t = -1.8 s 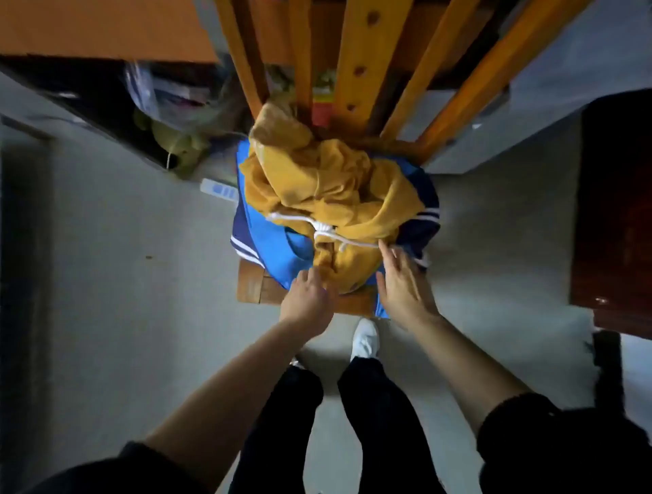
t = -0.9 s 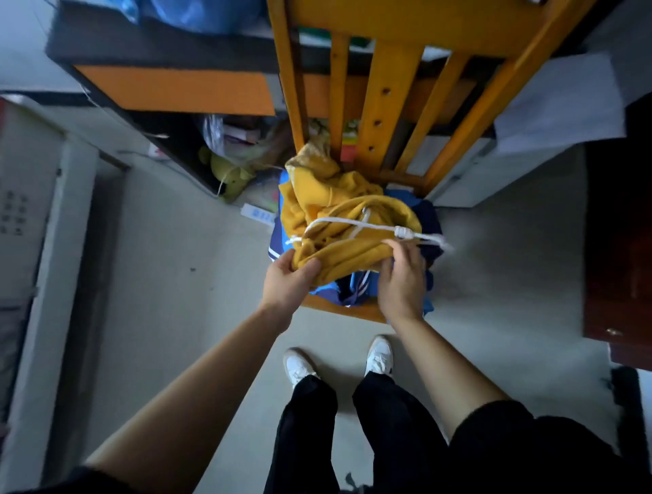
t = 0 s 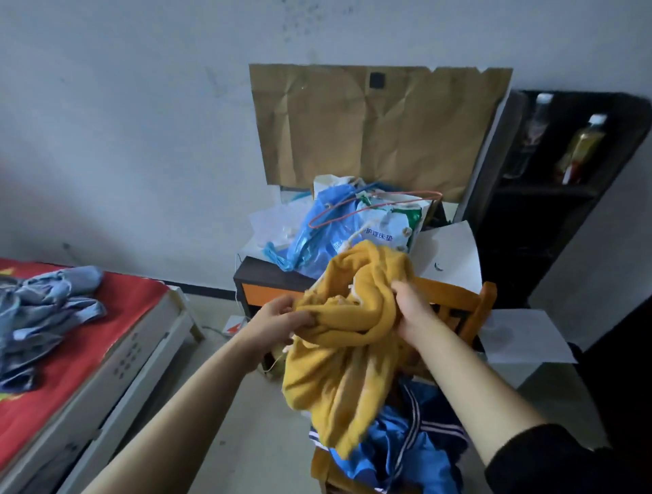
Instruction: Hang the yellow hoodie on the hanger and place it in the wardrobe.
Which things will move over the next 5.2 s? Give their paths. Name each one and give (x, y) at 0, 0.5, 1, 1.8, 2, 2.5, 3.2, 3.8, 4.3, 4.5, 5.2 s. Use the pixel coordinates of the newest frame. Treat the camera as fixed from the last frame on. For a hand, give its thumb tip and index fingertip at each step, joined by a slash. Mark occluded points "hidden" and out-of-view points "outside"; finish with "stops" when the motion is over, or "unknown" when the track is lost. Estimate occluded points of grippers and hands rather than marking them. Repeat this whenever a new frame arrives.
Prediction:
yellow hoodie: (346, 336) (268, 350) outside hidden hidden hidden hidden hidden hidden hidden hidden
left hand: (317, 319)/(310, 318) (231, 360)/(185, 350) unknown
right hand: (383, 282)/(372, 279) (268, 284)/(275, 277) outside unknown

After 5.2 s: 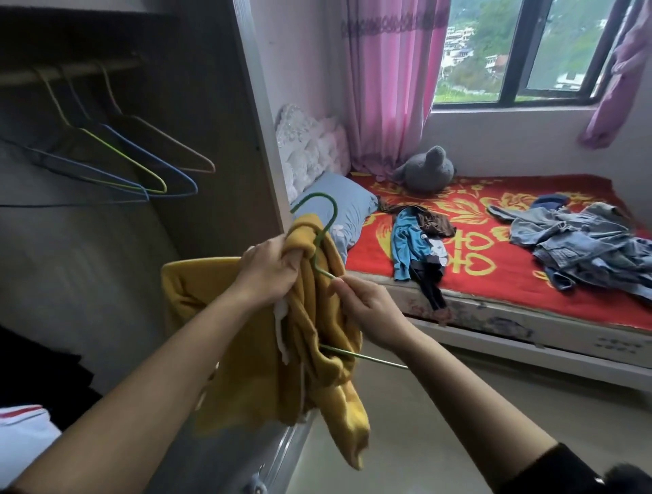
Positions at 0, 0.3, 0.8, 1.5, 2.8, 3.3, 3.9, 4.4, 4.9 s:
yellow hoodie: (285, 346) (287, 355) (291, 355) (313, 357) (321, 358) (276, 359) (171, 355) (36, 283) (52, 280)
green wire hanger: (318, 306) (324, 294) (311, 290) (274, 291) (296, 285) (256, 259) (11, 253) outside outside
left hand: (301, 237)/(298, 259) (332, 248)/(310, 260) (308, 245)/(294, 263) (269, 274)/(259, 280) (253, 287)/(252, 287) (220, 292)/(217, 299) (64, 255)/(70, 250) outside outside
right hand: (334, 282)/(328, 300) (343, 300)/(375, 262) (340, 351)/(426, 319) (412, 299)/(404, 301) (306, 265)/(312, 267) (276, 242)/(287, 243) (93, 237)/(74, 242) outside outside

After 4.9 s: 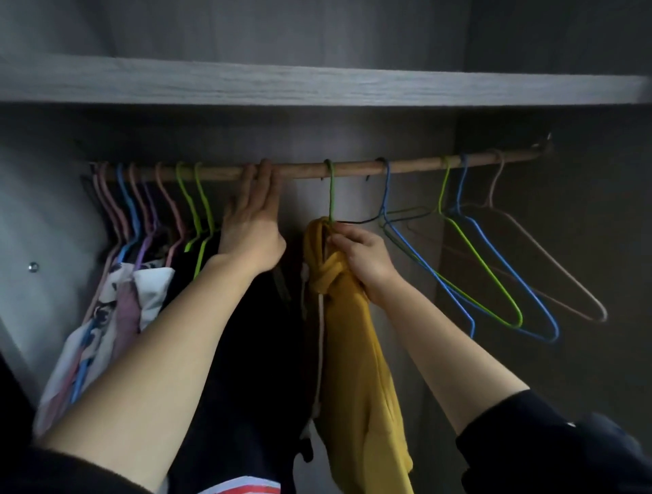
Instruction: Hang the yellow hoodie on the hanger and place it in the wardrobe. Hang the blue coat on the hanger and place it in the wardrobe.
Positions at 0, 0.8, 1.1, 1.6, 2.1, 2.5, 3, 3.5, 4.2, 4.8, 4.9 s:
yellow hoodie: (354, 367) (312, 358) stops
left hand: (270, 232)/(271, 170) outside outside unknown
right hand: (333, 243)/(333, 230) outside unknown

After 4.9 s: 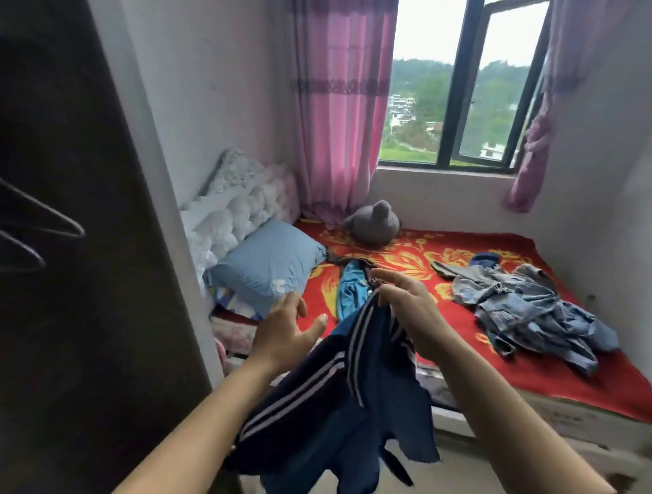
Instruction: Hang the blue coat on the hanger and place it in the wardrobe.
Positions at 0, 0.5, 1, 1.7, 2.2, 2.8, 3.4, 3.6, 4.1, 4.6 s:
blue jacket with white stripes: (346, 407) (201, 385) (88, 371) outside outside outside outside (93, 489) (36, 472) (44, 441)
lime green wire hanger: outside outside outside outside outside (41, 396) (90, 419) (115, 423) (151, 406) (85, 370)
left hand: (323, 315)/(303, 318) (178, 359)/(170, 372) outside outside outside outside outside outside outside (16, 331)/(10, 343)
right hand: (379, 297)/(366, 274) (175, 284)/(151, 264) (88, 284)/(62, 270) outside outside outside/(19, 359) (55, 429)/(83, 425) (92, 394)/(100, 420) (139, 381)/(139, 409) (75, 339)/(59, 352)

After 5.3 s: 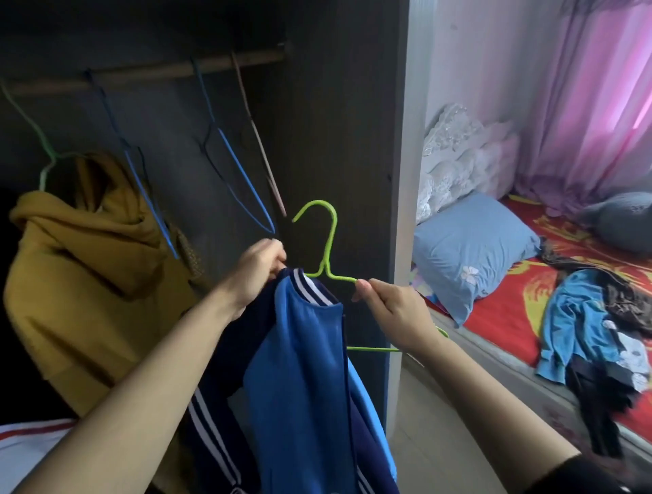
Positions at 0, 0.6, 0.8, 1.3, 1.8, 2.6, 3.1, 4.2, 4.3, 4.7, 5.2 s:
blue jacket with white stripes: (295, 387) (288, 378) (290, 374) (294, 394) (322, 389) (316, 373) (334, 389) (312, 375) (312, 373) (327, 355) (303, 350)
lime green wire hanger: (331, 300) (301, 263) (309, 262) (284, 282) (270, 318) (295, 306) (303, 325) (278, 294) (282, 282) (279, 271) (286, 265)
left hand: (287, 249)/(289, 262) (276, 215)/(268, 250) (288, 209)/(283, 241) (254, 231)/(249, 258) (260, 274)/(249, 290) (288, 270)/(280, 283) (294, 294)/(292, 312) (279, 244)/(261, 277) (293, 255)/(275, 266) (255, 252)/(251, 248) (277, 212)/(280, 236)
right hand: (360, 280)/(353, 297) (346, 359)/(349, 356) (323, 359)/(316, 353) (342, 346)/(351, 354) (389, 307)/(394, 303) (390, 279)/(392, 285) (382, 290)/(377, 295) (330, 292)/(355, 292) (341, 272)/(366, 276) (344, 233)/(379, 253) (328, 303)/(355, 298)

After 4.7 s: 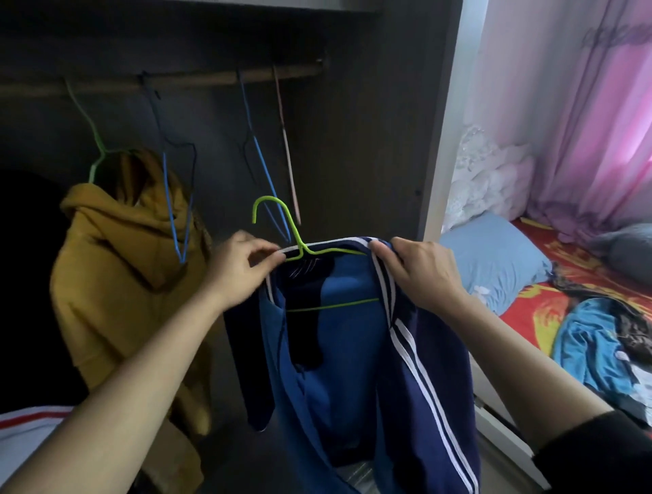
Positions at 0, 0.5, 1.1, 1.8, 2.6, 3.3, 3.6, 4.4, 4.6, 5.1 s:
blue jacket with white stripes: (351, 362) (329, 355) (328, 375) (356, 370) (333, 375) (332, 381) (327, 387) (331, 383) (326, 373) (285, 309)
lime green wire hanger: (311, 275) (318, 270) (308, 283) (317, 312) (318, 294) (310, 294) (322, 306) (323, 303) (322, 286) (250, 190)
left hand: (287, 256)/(282, 251) (313, 218)/(313, 241) (299, 237)/(298, 266) (314, 279)/(318, 304) (309, 244)/(307, 276) (303, 242)/(301, 268) (325, 260)/(327, 287) (288, 268)/(292, 281) (286, 257)/(275, 283) (179, 146)/(172, 130)
right hand: (376, 242)/(409, 265) (353, 311)/(380, 307) (373, 305)/(382, 326) (414, 234)/(378, 248) (365, 299)/(383, 284) (359, 295)/(364, 299) (339, 288)/(354, 309) (323, 297)/(328, 291) (328, 282)/(346, 290) (261, 188)/(256, 197)

